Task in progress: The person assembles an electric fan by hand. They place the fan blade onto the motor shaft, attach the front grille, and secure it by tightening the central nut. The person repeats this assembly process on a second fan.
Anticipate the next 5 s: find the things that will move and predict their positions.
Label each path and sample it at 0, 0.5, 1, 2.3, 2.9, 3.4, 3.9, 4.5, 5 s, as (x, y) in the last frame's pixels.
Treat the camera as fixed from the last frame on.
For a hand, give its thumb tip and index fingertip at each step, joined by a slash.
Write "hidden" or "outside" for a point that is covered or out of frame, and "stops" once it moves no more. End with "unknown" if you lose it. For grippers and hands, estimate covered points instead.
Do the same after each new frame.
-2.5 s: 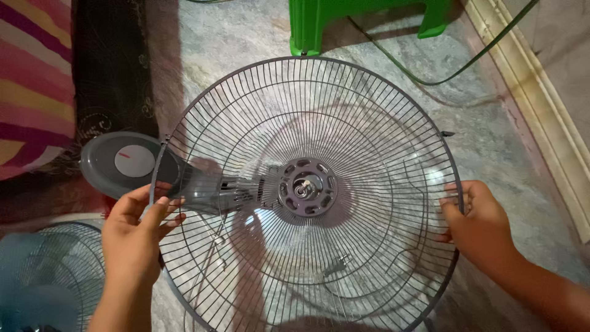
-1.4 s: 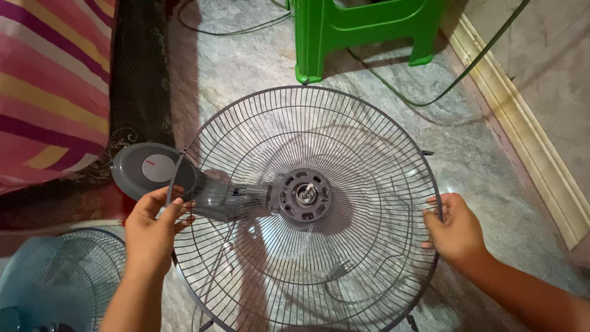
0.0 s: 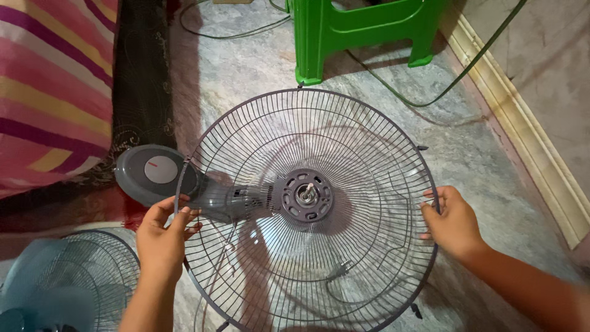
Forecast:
left hand: (186, 210)/(183, 199) (185, 214)/(181, 203) (186, 217)/(179, 207) (186, 221)/(180, 211) (186, 221)/(180, 211) (186, 220)/(176, 209) (194, 218)/(178, 201) (226, 229)/(208, 195) (223, 234)/(202, 195)
right hand: (422, 207)/(426, 197) (417, 200)/(421, 191) (413, 192)/(416, 184) (410, 196)/(418, 183) (409, 197)/(418, 182) (406, 199)/(415, 178) (401, 202)/(405, 177) (358, 214)/(356, 180) (331, 214)/(327, 178)

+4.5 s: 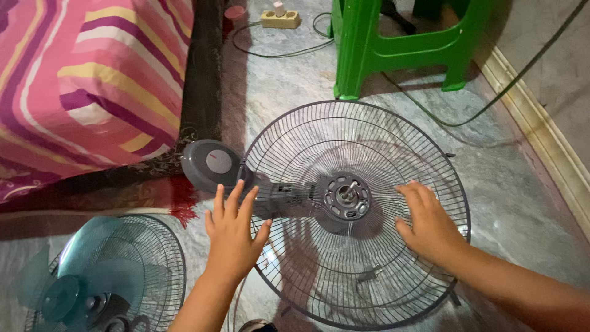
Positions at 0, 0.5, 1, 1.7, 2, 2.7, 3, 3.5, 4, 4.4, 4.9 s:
gray wire rear fan grille with clips: (350, 202) (350, 202) (350, 202) (361, 193) (363, 194) (359, 196) (358, 197) (358, 199) (352, 192) stops
left hand: (269, 223)/(255, 190) (267, 227)/(250, 190) (267, 228)/(250, 190) (263, 209)/(252, 193) (260, 208)/(254, 195) (257, 210)/(251, 198) (258, 211)/(245, 197) (261, 212)/(241, 191) (265, 215)/(245, 186) (264, 216)/(242, 184) (259, 223)/(229, 187)
right hand: (398, 221)/(399, 186) (370, 218)/(369, 182) (366, 207)/(363, 170) (452, 189)/(483, 161) (449, 190)/(470, 167) (443, 189)/(462, 166) (442, 191)/(464, 167) (437, 193)/(462, 163) (426, 198)/(442, 159) (400, 195)/(412, 152) (355, 215)/(356, 161)

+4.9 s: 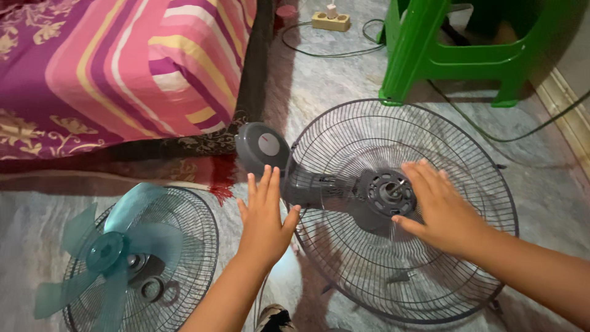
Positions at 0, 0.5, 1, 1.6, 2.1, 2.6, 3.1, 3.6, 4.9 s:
gray plastic ring lock nut: (152, 289) (152, 289) (152, 289) (152, 289) (152, 289) (152, 289) (152, 289) (156, 285) (153, 276)
left hand: (297, 209)/(275, 171) (287, 219)/(254, 176) (254, 231)/(209, 197) (206, 269)/(158, 245) (187, 318)/(152, 298) (190, 306)/(162, 284) (190, 295)/(168, 280) (188, 292)/(172, 279) (193, 280)/(174, 263)
right hand: (395, 219)/(405, 165) (362, 223)/(355, 166) (279, 241)/(261, 185) (231, 271)/(206, 224) (203, 300)/(177, 264) (203, 293)/(183, 268) (197, 292)/(180, 268) (194, 290)/(180, 269) (199, 280)/(187, 253)

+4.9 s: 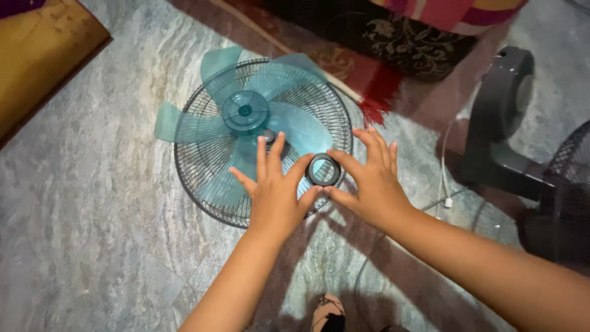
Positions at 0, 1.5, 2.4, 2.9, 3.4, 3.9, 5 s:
gray plastic ring lock nut: (324, 171) outside outside outside outside outside outside
left hand: (320, 191)/(314, 157) (515, 235)/(538, 185) outside outside outside (519, 265)/outside (509, 257)/(585, 205)
right hand: (326, 194)/(331, 155) (532, 243)/(569, 195) outside outside outside outside (577, 268)/outside

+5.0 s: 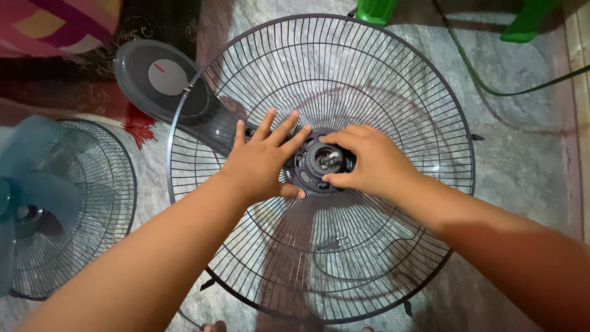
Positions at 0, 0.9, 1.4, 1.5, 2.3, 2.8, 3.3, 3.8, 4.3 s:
gray plastic ring lock nut: (325, 160) (331, 153) (341, 154) stops
left hand: (297, 204)/(309, 129) (306, 198)/(309, 124) (316, 201)/(318, 125) (318, 202)/(320, 126) stops
right hand: (330, 181)/(324, 143) (330, 179)/(338, 130) (352, 186)/(333, 139) (351, 182)/(328, 140) (340, 188)/(337, 132) (346, 186)/(335, 143) (332, 183)/(354, 144) (357, 180)/(321, 149) (342, 187)/(342, 145)

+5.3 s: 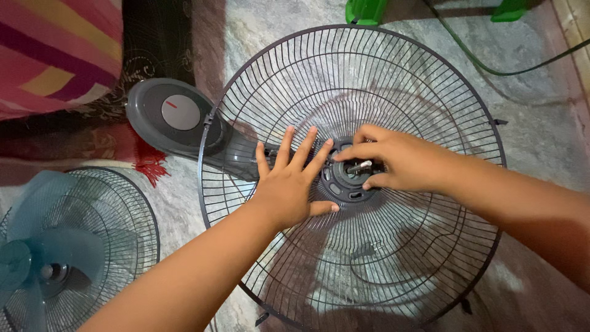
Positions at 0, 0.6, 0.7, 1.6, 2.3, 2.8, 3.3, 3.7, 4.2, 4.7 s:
right hand: (363, 193)/(330, 159) (351, 195)/(357, 154) (352, 196)/(358, 153) (363, 195)/(341, 154) (360, 198)/(349, 142) (362, 195)/(344, 151) (346, 193)/(364, 152) (372, 190)/(334, 156) (359, 193)/(349, 154) (338, 189)/(368, 158)

